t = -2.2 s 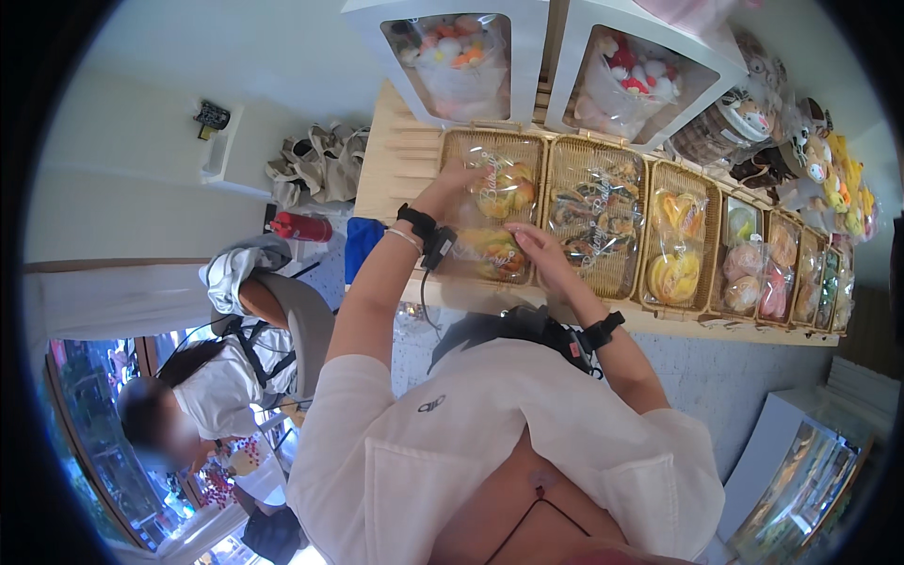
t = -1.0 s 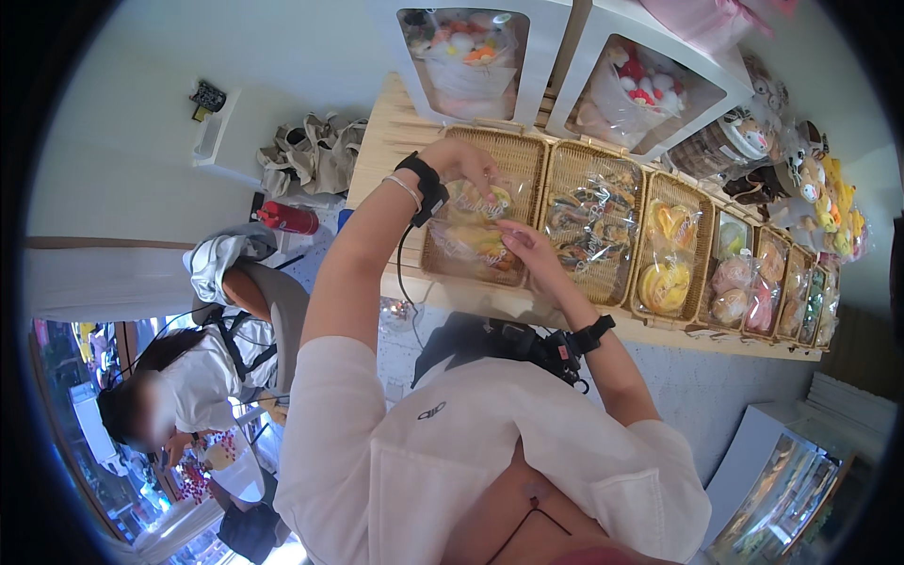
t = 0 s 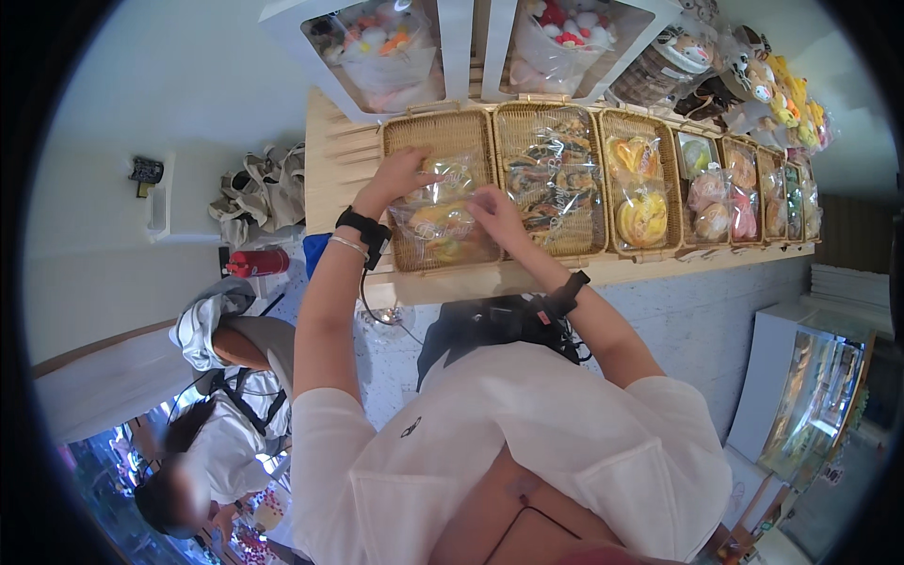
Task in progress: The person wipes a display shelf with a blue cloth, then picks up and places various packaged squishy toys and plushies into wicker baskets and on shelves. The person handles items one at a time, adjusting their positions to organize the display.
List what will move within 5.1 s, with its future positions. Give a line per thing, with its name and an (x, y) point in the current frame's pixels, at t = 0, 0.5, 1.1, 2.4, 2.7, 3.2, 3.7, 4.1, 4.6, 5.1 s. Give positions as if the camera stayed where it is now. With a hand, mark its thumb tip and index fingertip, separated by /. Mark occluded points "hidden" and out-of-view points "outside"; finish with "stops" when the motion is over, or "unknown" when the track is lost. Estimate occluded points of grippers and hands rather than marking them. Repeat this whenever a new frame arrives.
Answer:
bagged dark-striped twisted bread squishy: (551, 195) (551, 195) (551, 195) (551, 186) (531, 205) (495, 234) (478, 241) (488, 227) (499, 223) (516, 209)
bagged dark-striped twisted bread squishy: (548, 151) (548, 151) (548, 151) (548, 151) (548, 151) (530, 155) (536, 164) (540, 145) stops
left hand: (439, 178)/(430, 153) (433, 157)/(430, 136) (500, 247)/(508, 230) (523, 229)/(515, 212) (511, 215)/(495, 200) (468, 253)/(465, 231) (451, 263)/(446, 242) (458, 246)/(454, 225) (462, 240)/(460, 220) (478, 223)/(478, 206)
right hand: (467, 207)/(472, 196) (514, 214)/(512, 187) (609, 193)/(612, 175) (587, 192)/(579, 177) (562, 217)/(548, 193) (533, 134)/(526, 108) (540, 152)/(556, 141) (551, 127)/(552, 129) (544, 139)/(541, 143) (560, 140)/(565, 123)

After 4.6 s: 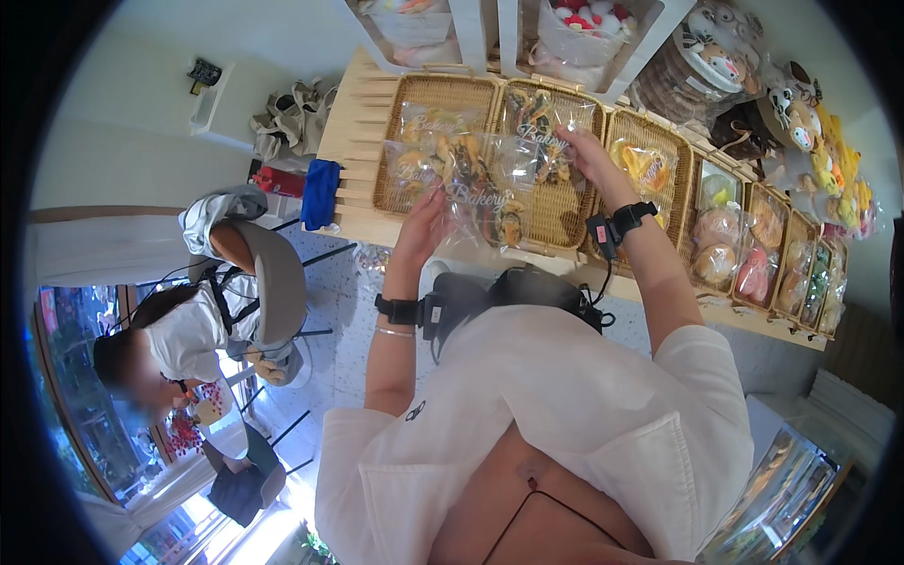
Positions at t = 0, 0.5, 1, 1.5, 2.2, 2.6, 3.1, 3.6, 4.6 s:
bagged dark-striped twisted bread squishy: (480, 191) (502, 182) (532, 179) (537, 187) (536, 187) (531, 182) stops
bagged orange-yellow heart pastry squishy: (644, 167) (644, 167) (644, 167) (644, 167) (644, 167) (644, 167) (644, 167) (640, 167) (704, 163)
left hand: (437, 194)/(446, 178) (458, 183)/(467, 170) (505, 176)/(500, 157) (538, 190)/(529, 152) (543, 196)/(539, 163) (551, 196)/(559, 168) (606, 221)/(616, 201) (617, 254)/(625, 222) (627, 221)/(627, 198)
right hand: (558, 127)/(555, 132) (569, 130)/(583, 117) (558, 189)/(551, 172) (563, 180)/(570, 184) (641, 204)/(638, 191) (661, 222)/(667, 207) (670, 200)/(675, 193) (645, 165)/(655, 161) (678, 144)/(680, 121)

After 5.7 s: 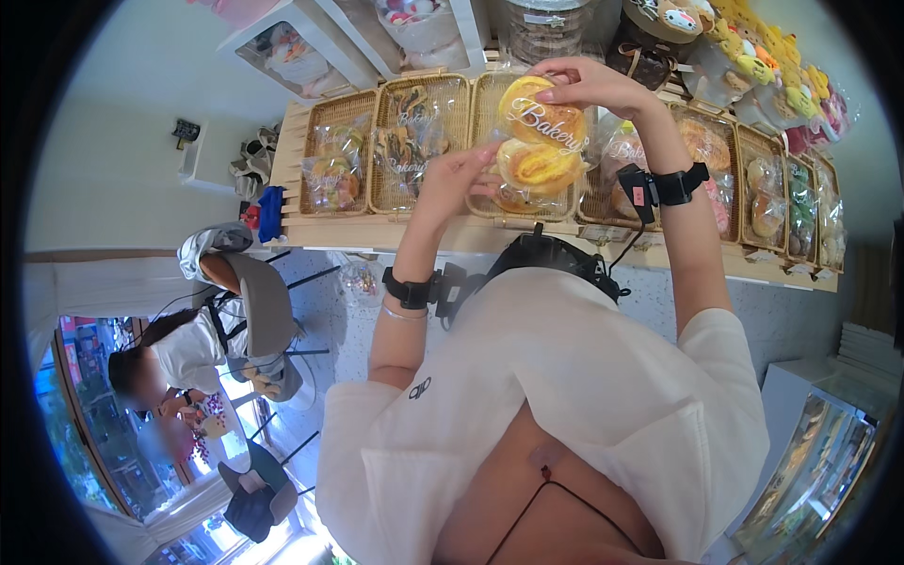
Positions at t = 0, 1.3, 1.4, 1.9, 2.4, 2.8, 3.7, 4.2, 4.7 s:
bagged orange-yellow heart pastry squishy: (540, 136) (497, 153) (493, 160) (472, 167) (487, 165) (489, 162) (488, 171) (497, 180) (473, 130)
left hand: (486, 149)/(496, 145) (461, 170)/(475, 161) (463, 169)/(477, 162) (439, 169)/(458, 161) (444, 168)/(466, 158) (444, 165)/(467, 155) (432, 165)/(454, 158) (429, 159)/(458, 150) (440, 150)/(454, 131)
right hand: (540, 99)/(527, 84) (556, 121)/(536, 120) (552, 128)/(535, 127) (542, 175)/(533, 171) (532, 206)/(520, 193) (537, 211)/(529, 203) (573, 168)/(541, 153) (569, 130)/(542, 132) (571, 128)/(542, 103)

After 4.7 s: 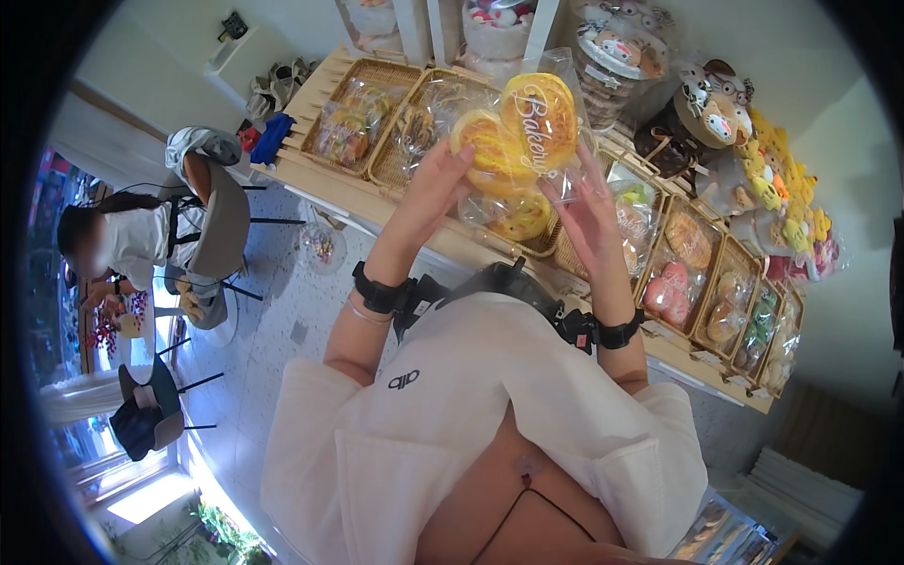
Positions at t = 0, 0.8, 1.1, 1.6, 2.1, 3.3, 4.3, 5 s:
bagged orange-yellow heart pastry squishy: (517, 134) (518, 175) (519, 171) (522, 169) (578, 137) (537, 147) stops
bagged yellow swirl heart pastry squishy: (517, 215) (517, 215) (517, 215) (517, 215) (517, 215) (516, 201) (518, 202) (542, 207)
left hand: (470, 142)/(485, 134) (482, 173)/(486, 154) (484, 181)/(489, 161) (493, 188)/(493, 158) (473, 118)/(486, 110) (517, 181)/(510, 181) (518, 164)/(513, 161) (520, 132)/(526, 133)
right hand: (590, 174)/(572, 144) (570, 181)/(555, 167) (571, 173)/(552, 164) (561, 171)/(553, 155) (610, 146)/(599, 140) (559, 148)/(557, 147) (579, 185)/(571, 177) (588, 167)/(573, 173)

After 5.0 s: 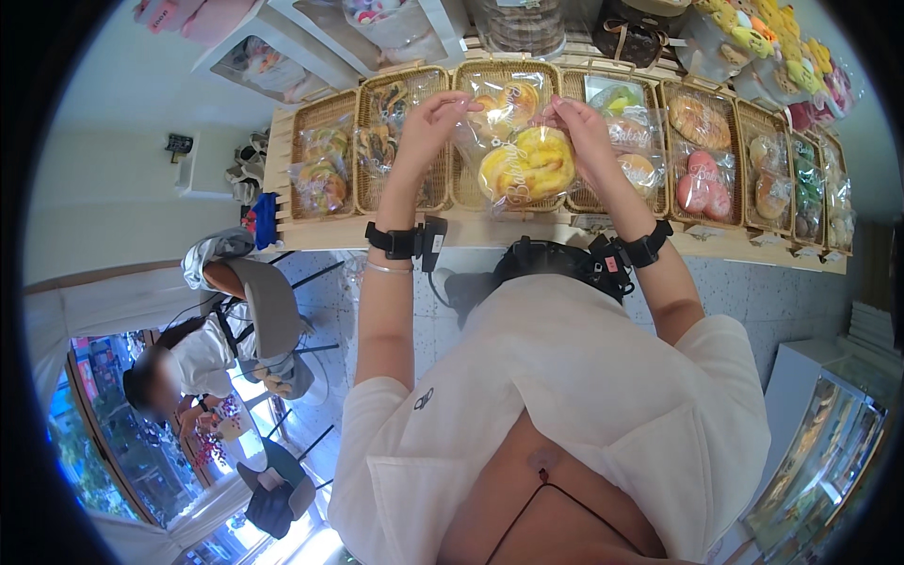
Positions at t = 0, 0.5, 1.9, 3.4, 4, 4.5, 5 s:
bagged yellow swirl heart pastry squishy: (525, 165) (511, 161) (521, 171) (506, 172) stops
bagged cream round bun squishy: (636, 175) (636, 175) (636, 175) (636, 175) (626, 176) (617, 180) (611, 180)
left hand: (463, 105)/(473, 101) (486, 141)/(479, 131) (514, 168)/(491, 136) (576, 136)/(555, 127) (573, 117)/(563, 114) (559, 135)/(557, 141) (559, 135)/(560, 141)
right hand: (551, 102)/(541, 115) (537, 128)/(534, 118) (542, 175)/(540, 151) (663, 155)/(659, 140) (643, 145)/(636, 138) (633, 189)/(637, 182) (631, 188)/(634, 182)

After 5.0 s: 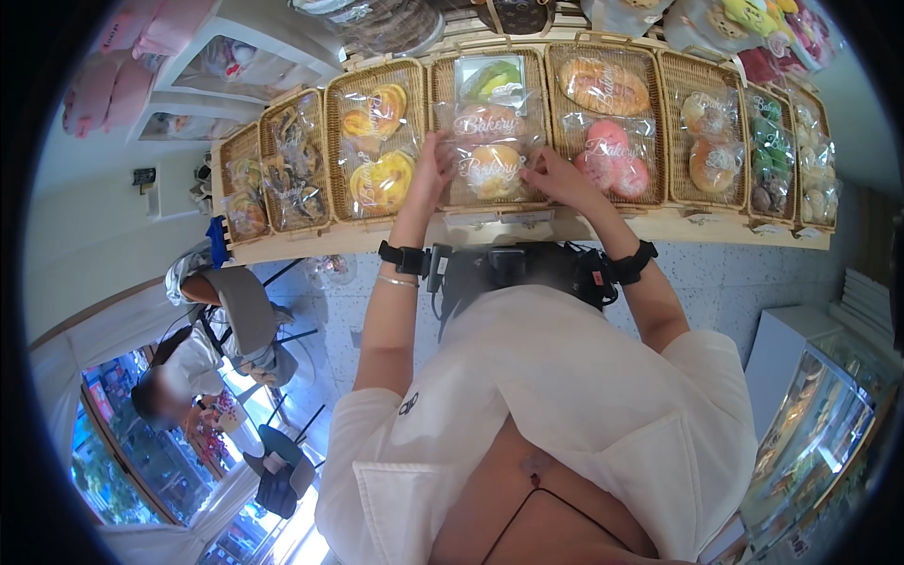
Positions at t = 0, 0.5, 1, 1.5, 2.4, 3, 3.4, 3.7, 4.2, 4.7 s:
bagged pink three-lobed bread squishy: (610, 160) (610, 160) (610, 160) (610, 160) (615, 163) (652, 171) stops
left hand: (429, 131)/(445, 131) (427, 134)/(445, 132) (438, 152)/(439, 133) (557, 172)/(560, 149) (586, 170)/(558, 143) (577, 91)/(544, 57) (579, 92)/(551, 57) (636, 139)/(628, 107) (652, 140)/(648, 126) (665, 88)/(664, 77)
right hand: (522, 173)/(534, 162) (526, 131)/(541, 121) (622, 171)/(623, 149) (653, 197)/(667, 166) (631, 165)/(639, 125) (621, 110)/(635, 79) (632, 107)/(642, 73) (747, 142)/(743, 113) (723, 122)/(714, 102) (707, 85)/(705, 81)

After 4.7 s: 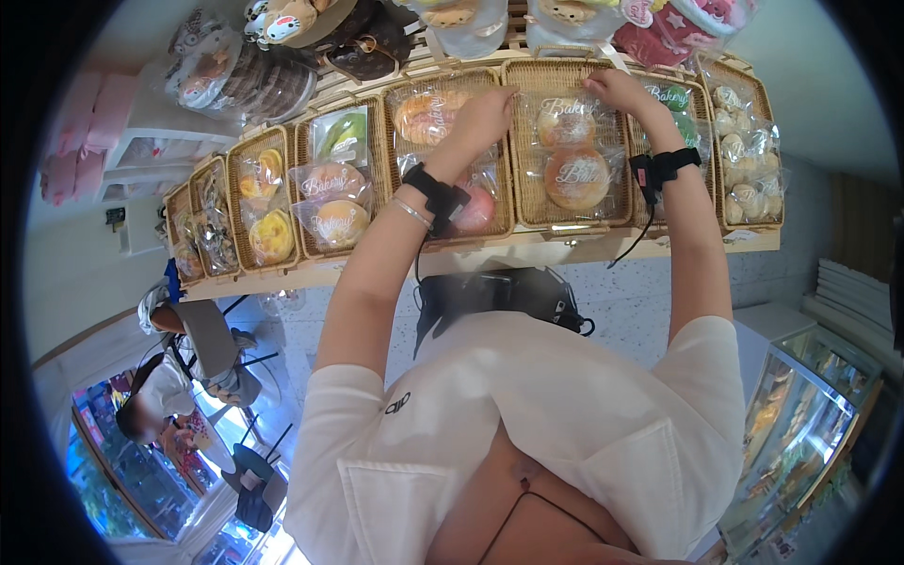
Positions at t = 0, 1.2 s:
left hand: (512, 103)/(516, 89) (533, 94)/(532, 100)
right hand: (584, 85)/(587, 80) (578, 155)/(582, 146)

